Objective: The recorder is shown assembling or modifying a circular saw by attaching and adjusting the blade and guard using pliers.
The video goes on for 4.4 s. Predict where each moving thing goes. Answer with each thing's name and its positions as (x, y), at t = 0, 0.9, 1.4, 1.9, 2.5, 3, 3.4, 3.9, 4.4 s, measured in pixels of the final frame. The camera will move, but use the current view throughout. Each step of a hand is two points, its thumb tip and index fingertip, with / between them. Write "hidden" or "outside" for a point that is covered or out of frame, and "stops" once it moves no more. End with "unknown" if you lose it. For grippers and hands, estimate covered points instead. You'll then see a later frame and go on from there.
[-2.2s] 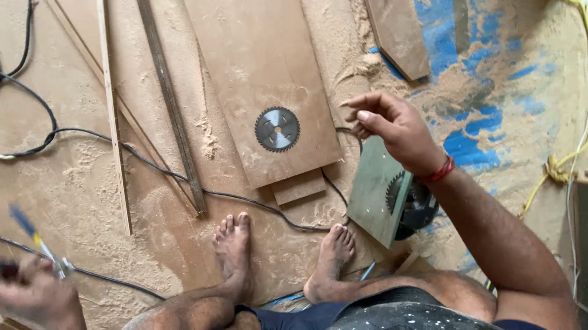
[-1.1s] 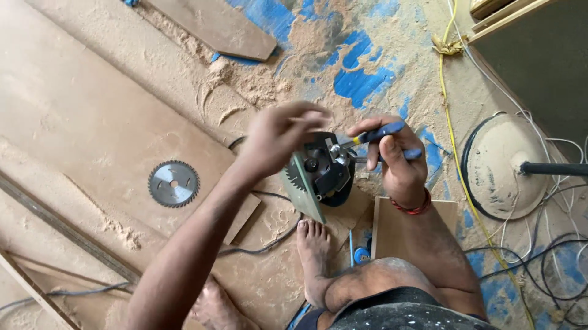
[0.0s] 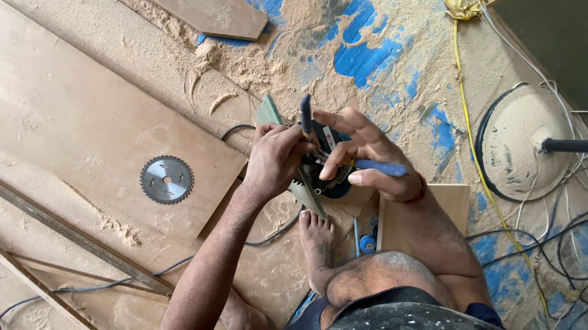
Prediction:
blue-handled pliers: (329, 154) (318, 160) (310, 151) (285, 145) (272, 148) (303, 153) (307, 154) stops
circular saw with green base plate: (311, 163) (299, 166) (295, 143) (267, 139) (257, 138) (279, 148) (287, 150) stops
saw blade with one orange face: (301, 176) hidden hidden hidden hidden (259, 153) (266, 151) (267, 156) (268, 158)
left hand: (309, 145)/(309, 140) (276, 151)/(277, 160) (273, 143)/(272, 130) (238, 121)/(243, 127) (227, 141)/(233, 141) (250, 152)/(260, 154) (254, 151)/(260, 156) (245, 157)/(261, 157) (263, 167)/(271, 164)
right hand: (356, 177)/(349, 108) (341, 182)/(312, 115) (317, 154)/(300, 99) (305, 144)/(290, 112) (287, 152)/(312, 75) (316, 168)/(349, 85) (316, 169)/(354, 87) (320, 164)/(357, 87) (321, 164)/(358, 89)

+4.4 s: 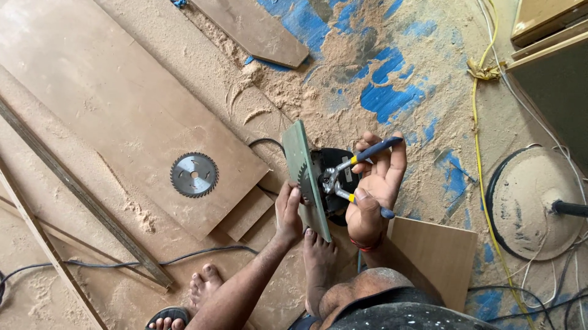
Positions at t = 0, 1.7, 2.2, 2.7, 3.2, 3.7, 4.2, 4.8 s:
blue-handled pliers: (350, 179) hidden hidden hidden (375, 152) stops
circular saw with green base plate: (320, 183) (315, 172) (285, 144) (300, 160) (318, 183) (324, 185) (327, 186) (330, 185)
left hand: (297, 191)/(304, 190) (298, 175)/(299, 166) (302, 163)/(306, 162) (286, 169)/(289, 166) (279, 134)/(287, 127) (311, 112)/(323, 130) (306, 107)/(310, 130) (305, 108)/(307, 129)
right hand: (360, 191)/(399, 133) (324, 175)/(329, 172) unknown

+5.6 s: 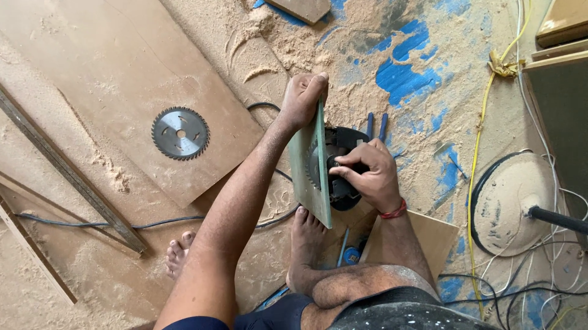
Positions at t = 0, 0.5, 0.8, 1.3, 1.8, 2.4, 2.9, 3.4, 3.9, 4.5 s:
circular saw with green base plate: (328, 167) (326, 167) (327, 168) (326, 170) (339, 177) (348, 180) (343, 187) (347, 177) (338, 175) (339, 176)
saw blade with one orange face: (313, 166) (313, 166) (313, 166) (313, 166) (313, 166) (348, 184) (349, 190) (363, 174) (359, 172) (368, 170)
black blade bolt with washer: (334, 162) (333, 166) (336, 165) (334, 167) (398, 189) hidden hidden hidden hidden hidden
left hand: (322, 74)/(316, 98) (322, 77)/(315, 100) (323, 76)/(318, 100) (322, 78)/(316, 103) (340, 101)/(342, 117) (357, 129)/(367, 142) (361, 116)/(355, 131) (347, 111)/(339, 120) (374, 135)/(384, 125) (356, 49)/(361, 12)
right hand: (331, 172)/(339, 160) (332, 172)/(338, 155) (334, 171)/(343, 163) (332, 175)/(340, 157) (407, 186)/(400, 188) (380, 176)/(363, 172) (379, 190)/(364, 182) (373, 193)/(362, 182) (369, 197)/(359, 185) (386, 198)/(372, 184)

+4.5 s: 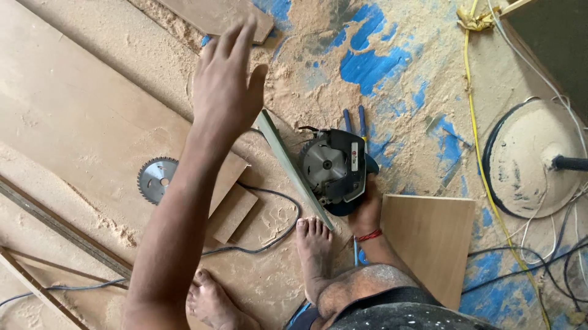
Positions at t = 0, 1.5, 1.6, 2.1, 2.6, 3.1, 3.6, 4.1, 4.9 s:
left hand: (258, 58)/(247, 25) (298, 144)/(292, 144) (297, 144)/(292, 143) (288, 146)/(285, 151) (282, 142)/(293, 127) (302, 158)/(291, 154) (294, 149)/(295, 129) (285, 165)/(276, 149) (298, 149)/(291, 141)
right hand: (374, 177)/(359, 167) (332, 139)/(330, 129) (317, 136)/(315, 127) (306, 133)/(311, 132) (309, 132)/(313, 133) (311, 129)/(317, 133) (307, 134)/(308, 130) (300, 144)/(306, 139) (305, 143)/(307, 136)

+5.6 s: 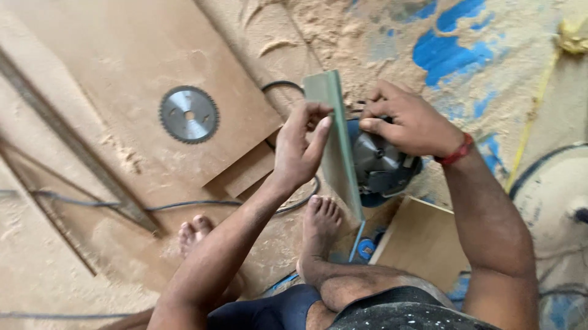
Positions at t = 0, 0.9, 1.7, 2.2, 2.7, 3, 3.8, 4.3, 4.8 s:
circular saw with green base plate: (363, 154) (363, 150) (371, 152) (369, 154) (369, 153) (371, 156) (368, 164) stops
saw blade with one orange face: (377, 154) (367, 149) (369, 146) (367, 147) (369, 147) (377, 150) (365, 154) (368, 154) (371, 153)
left hand: (328, 121)/(325, 103) (339, 150)/(334, 149) (335, 156)/(337, 142) (333, 157)/(334, 145) (336, 157)/(339, 145) (343, 138)/(343, 116) (374, 127)/(377, 125) (377, 125)/(379, 123) (380, 125)/(379, 121)
right hand: (363, 126)/(367, 124) (360, 110)/(360, 109) (394, 123)/(400, 121) (392, 121)/(398, 122) (398, 122)/(403, 120) (410, 123)/(409, 117) (405, 151)/(415, 127) (407, 152)/(416, 128) (413, 155)/(415, 130)

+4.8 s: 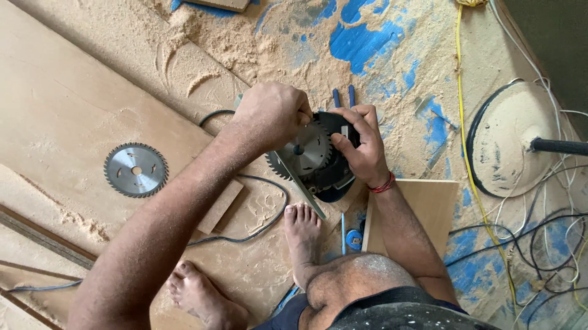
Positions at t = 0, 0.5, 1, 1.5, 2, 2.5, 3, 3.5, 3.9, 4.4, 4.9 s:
circular saw with green base plate: (312, 159) (311, 159) (311, 162) (318, 138) (318, 138) (307, 125) (312, 125) (303, 133) (298, 137) (301, 133) (301, 133)
saw blade with one orange face: (299, 149) (297, 151) (301, 101) (318, 164) (230, 183) (83, 254) (90, 267) (72, 259) stops
silver saw blade: (136, 170) (136, 170) (136, 170) (136, 170) (136, 170) (136, 170) (136, 170) (123, 167) (126, 167) (191, 193) (265, 176)
left hand: (299, 120)/(298, 116) (304, 126)/(303, 120) (283, 76)/(282, 76) (284, 192)/(280, 160) (187, 197)/(188, 156) (47, 278)/(41, 260) (37, 255)/(36, 245) (146, 188)/(67, 160) (122, 181)/(73, 156) (148, 198)/(162, 178) (225, 163)/(241, 148)
right hand: (335, 137)/(333, 112) (347, 127)/(333, 114) (348, 131)/(337, 117) (335, 190)/(335, 193) (294, 206)/(286, 198) (297, 175)/(298, 170) (302, 166)/(303, 165) (292, 178)/(291, 175) (286, 180)/(284, 177) (260, 196)/(251, 179) (294, 174)/(290, 169)

